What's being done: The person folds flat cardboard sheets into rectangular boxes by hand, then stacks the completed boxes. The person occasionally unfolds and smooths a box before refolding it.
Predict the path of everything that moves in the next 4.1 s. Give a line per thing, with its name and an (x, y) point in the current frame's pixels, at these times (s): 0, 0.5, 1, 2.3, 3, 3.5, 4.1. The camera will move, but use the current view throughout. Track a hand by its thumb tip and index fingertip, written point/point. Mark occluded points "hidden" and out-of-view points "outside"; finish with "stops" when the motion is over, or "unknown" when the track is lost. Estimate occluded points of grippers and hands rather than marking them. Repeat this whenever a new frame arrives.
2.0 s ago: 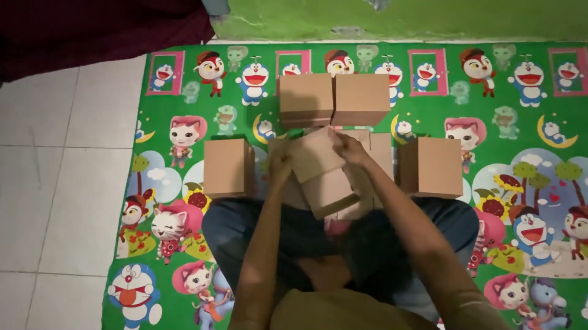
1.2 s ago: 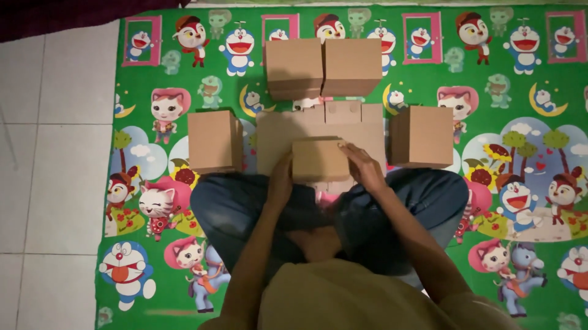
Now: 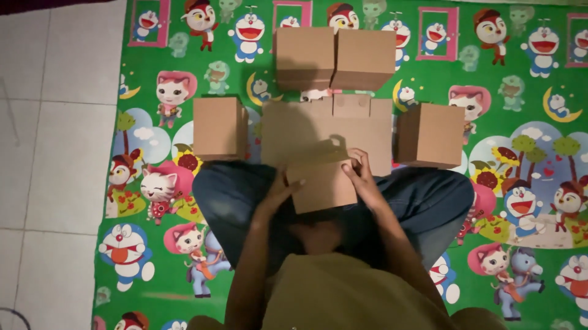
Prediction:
folded brown cardboard box: (321, 183) (212, 123) stops
left hand: (309, 178)/(288, 158) (191, 132)/(184, 148) (167, 127)/(187, 126) (169, 144)/(201, 145) (164, 157)/(196, 155) (179, 165)/(200, 160) (193, 149)/(210, 147)
right hand: (346, 166)/(352, 150) (352, 170)/(352, 168) (233, 132)/(253, 125) (222, 139)/(241, 136) (385, 150)/(418, 115) (425, 167)/(426, 134) (429, 156)/(427, 123)

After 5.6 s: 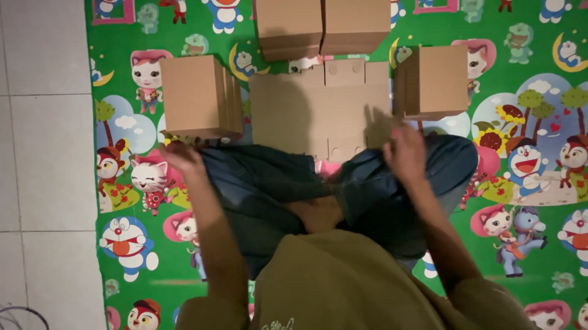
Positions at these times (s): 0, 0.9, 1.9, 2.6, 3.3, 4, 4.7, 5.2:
flat die-cut cardboard sheet: (320, 110) (320, 110) (325, 113) (319, 111) (319, 109) (318, 109) (314, 101) (307, 104)
left hand: (158, 140)/(163, 141) (303, 173)/(291, 172) (280, 136)/(258, 123) (299, 147)/(285, 124) (299, 150)/(285, 125) (330, 158)/(333, 144) (344, 181)/(337, 179) (312, 167)/(313, 161)
right hand: (388, 145)/(396, 115) (361, 163)/(363, 142) (369, 139)/(391, 129) (366, 143)/(383, 127) (372, 132)/(389, 122) (362, 140)/(386, 127) (372, 121)/(385, 123) (358, 140)/(381, 123)

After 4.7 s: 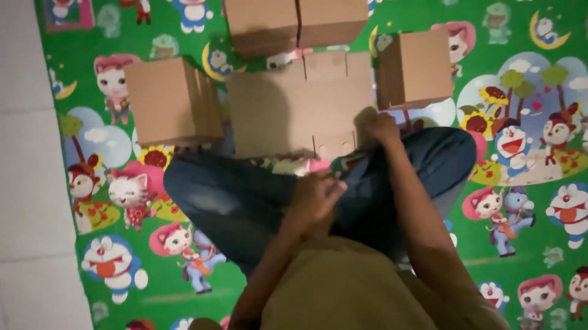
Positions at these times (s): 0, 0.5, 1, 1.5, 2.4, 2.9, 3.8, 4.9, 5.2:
flat die-cut cardboard sheet: (303, 106) (299, 112) (289, 111) (292, 118) (294, 122) (295, 122) (288, 121) (274, 127) (273, 128)
left hand: (339, 189)/(332, 187) (305, 174)/(305, 167) (301, 157)/(296, 137) (304, 162)/(295, 138) (308, 164)/(291, 132) (307, 165)/(293, 134) (294, 155)/(289, 143) (278, 135)/(273, 112) (278, 138)/(270, 116)
right hand: (363, 123)/(375, 123) (350, 144)/(372, 126) (325, 133)/(326, 110) (328, 130)/(333, 96) (339, 113)/(350, 109) (338, 125)/(349, 108) (306, 140)/(320, 115) (281, 127)/(287, 105) (284, 112)/(288, 90)

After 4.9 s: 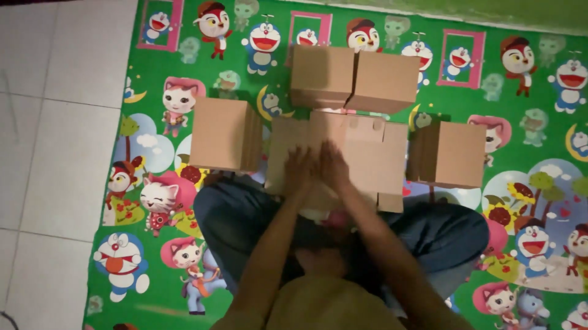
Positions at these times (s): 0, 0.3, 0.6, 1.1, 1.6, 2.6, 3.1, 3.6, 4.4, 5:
flat die-cut cardboard sheet: (308, 160) (307, 161) (314, 153) (313, 155) (322, 153) (341, 162) (335, 160) (337, 159) (349, 163) (354, 163)
left hand: (309, 168)/(311, 147) (308, 171)/(306, 150) (311, 166)/(290, 147) (302, 178)/(274, 160) (321, 191)/(302, 164) (300, 164)/(302, 134) (294, 168)/(294, 151) (293, 173)/(286, 165) (359, 178)/(347, 155) (362, 175)/(360, 155)
right hand: (313, 162)/(324, 143) (319, 148)/(327, 129) (329, 177)/(335, 163) (305, 179)/(326, 160) (349, 172)/(353, 162) (365, 199)/(383, 156) (363, 196)/(383, 150) (361, 196)/(382, 148) (366, 192)/(383, 147) (366, 183)/(377, 151)

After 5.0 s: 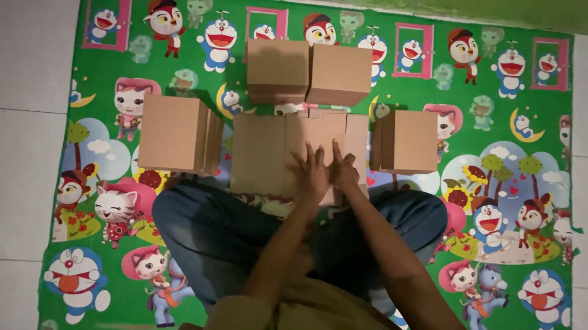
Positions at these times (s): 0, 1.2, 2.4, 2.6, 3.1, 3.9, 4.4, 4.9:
flat die-cut cardboard sheet: (315, 156) (317, 152) (315, 158) (318, 157) (301, 153) (298, 157) (298, 157) (299, 170)
left hand: (324, 167)/(321, 147) (305, 197)/(287, 161) (273, 189)/(277, 187) (274, 195)/(270, 190) (301, 206)/(297, 175) (316, 171)/(310, 152) (330, 193)/(325, 169) (330, 203)/(330, 182)
right hand: (328, 175)/(337, 142) (326, 173)/(336, 154) (371, 186)/(366, 186) (366, 186)/(362, 179) (344, 182)/(348, 173) (329, 180)/(338, 185) (330, 176)/(333, 175) (328, 191)/(332, 181)

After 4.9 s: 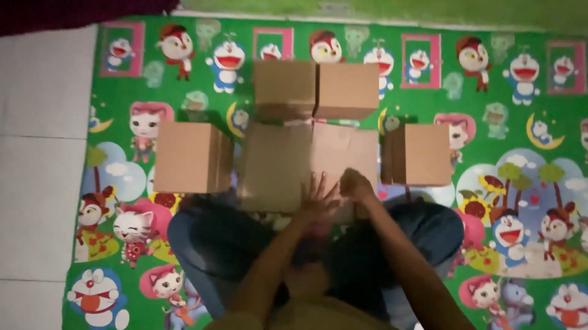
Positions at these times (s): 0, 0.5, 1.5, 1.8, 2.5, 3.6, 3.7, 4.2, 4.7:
flat die-cut cardboard sheet: (308, 169) (305, 161) (294, 166) (307, 156) (309, 156) (307, 150) (307, 153) (306, 156) (305, 163)
left hand: (340, 201)/(339, 180) (349, 203)/(336, 181) (275, 200)/(280, 184) (281, 194)/(286, 181) (287, 181)/(285, 167) (274, 187)/(260, 165) (270, 178)/(268, 165) (287, 177)/(268, 156) (291, 176)/(266, 150)
right hand: (338, 188)/(342, 178) (336, 176)/(338, 170) (320, 194)/(317, 186) (331, 183)/(333, 180) (301, 212)/(295, 186) (298, 170)/(299, 167) (295, 168)/(298, 163) (302, 160)/(303, 148) (301, 161)/(303, 145)

